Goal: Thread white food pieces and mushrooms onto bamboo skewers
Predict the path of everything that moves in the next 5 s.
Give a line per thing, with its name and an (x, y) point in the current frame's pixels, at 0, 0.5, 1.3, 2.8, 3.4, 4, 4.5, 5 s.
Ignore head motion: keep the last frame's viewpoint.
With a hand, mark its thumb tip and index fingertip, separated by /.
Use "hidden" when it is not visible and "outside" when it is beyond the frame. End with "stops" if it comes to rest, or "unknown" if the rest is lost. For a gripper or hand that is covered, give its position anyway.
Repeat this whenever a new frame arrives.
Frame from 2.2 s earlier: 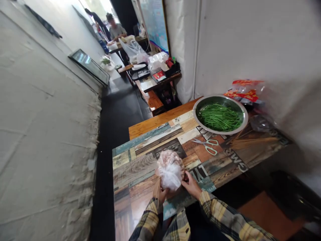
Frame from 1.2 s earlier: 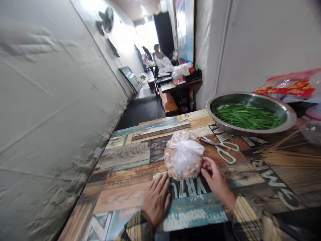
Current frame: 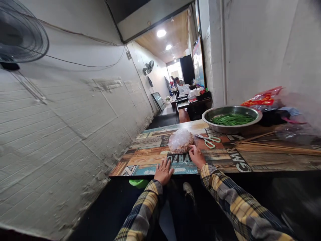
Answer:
left hand: (172, 169)/(170, 160) (173, 170)/(171, 161) (167, 139)/(168, 137) (173, 136)/(174, 136) (172, 134)/(173, 135) (169, 135)/(170, 136) (171, 135)/(169, 137) unknown
right hand: (191, 151)/(189, 147) (189, 149)/(189, 148) (179, 133)/(177, 131) (177, 134)/(177, 135) (178, 134)/(178, 134) (180, 130)/(180, 128) (179, 135)/(179, 136) (183, 140)/(182, 152)

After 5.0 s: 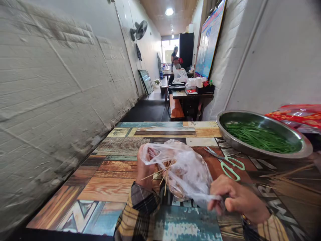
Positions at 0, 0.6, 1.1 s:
translucent plastic bag with handles: (183, 171) (186, 185) (189, 175)
right hand: (232, 210)/(211, 218) (203, 240)/outside (184, 193)/(178, 188)

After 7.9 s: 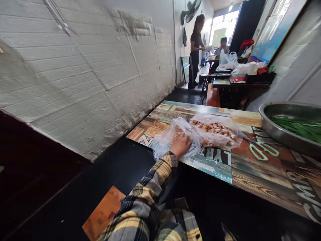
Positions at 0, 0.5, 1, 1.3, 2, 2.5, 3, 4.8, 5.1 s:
translucent plastic bag with handles: (173, 139) (168, 136) (166, 133) stops
plastic bag of mushrooms and white food pieces: (216, 132) (216, 132) (211, 129) (213, 131) (211, 131) (210, 130) (208, 129) (211, 128) (211, 128)
left hand: (190, 142)/(188, 138) (183, 137)/(181, 130) (182, 135)/(181, 129) (181, 133)/(180, 127) (181, 133)/(180, 127) (181, 133)/(180, 127) (180, 133)/(179, 127) (182, 131)/(180, 127) (182, 131)/(180, 127)

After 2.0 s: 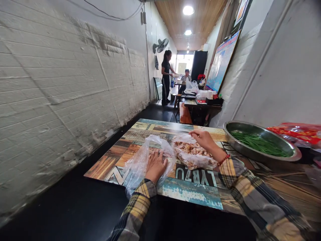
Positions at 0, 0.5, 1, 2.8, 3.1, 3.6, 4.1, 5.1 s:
skewer of mushrooms and white pieces: hidden hidden hidden (211, 168) (211, 168) (215, 168) (220, 164) (156, 171)
right hand: (192, 135)/(188, 135) (183, 143)/(181, 144) (187, 148)/(186, 150) unknown

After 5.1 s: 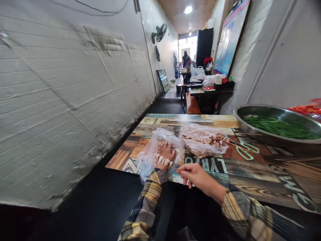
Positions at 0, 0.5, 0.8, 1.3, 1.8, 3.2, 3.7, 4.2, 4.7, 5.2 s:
translucent plastic bag with handles: (160, 151) (157, 152) (153, 152) (154, 154) (153, 158) (153, 158) (154, 156) (155, 156) (156, 155) (152, 151)
skewer of mushrooms and white pieces: (165, 161) (168, 145) (161, 141) (157, 146) (157, 146) (157, 146) (157, 146) hidden hidden hidden
skewer of mushrooms and white pieces: hidden hidden hidden (216, 137) (223, 136) (188, 165) (172, 163) (153, 152) (154, 148) hidden
left hand: (174, 151)/(172, 144) (164, 149)/(168, 148) (161, 147)/(162, 141) (172, 153)/(172, 147) (194, 162)/(195, 155) (190, 166)/(189, 165) (160, 161)/(160, 158) (141, 152)/(144, 154) (147, 153)/(147, 148) (166, 154)/(167, 151)
right hand: (179, 173)/(177, 174) (172, 154)/(169, 156) (166, 153)/(163, 157) (221, 138)/(217, 138) (245, 148)/(240, 149) (213, 181)/(206, 181) (192, 180)/(190, 184) (162, 159)/(161, 165) (172, 169)/(169, 174) (234, 135)/(229, 137)

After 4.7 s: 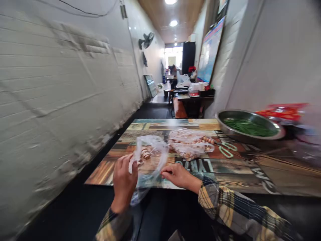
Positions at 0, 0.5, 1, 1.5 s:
translucent plastic bag with handles: (148, 162) (143, 158) (156, 152) (168, 152)
skewer of mushrooms and white pieces: (207, 140) (209, 137) (206, 141) (215, 143)
left hand: (138, 161)/(138, 155) (158, 160)/(159, 157) (168, 157)/(166, 152) (202, 148)/(200, 146)
right hand: (165, 174)/(162, 180) (219, 137)/(214, 139) (223, 143)/(221, 146) (237, 151)/(231, 152)

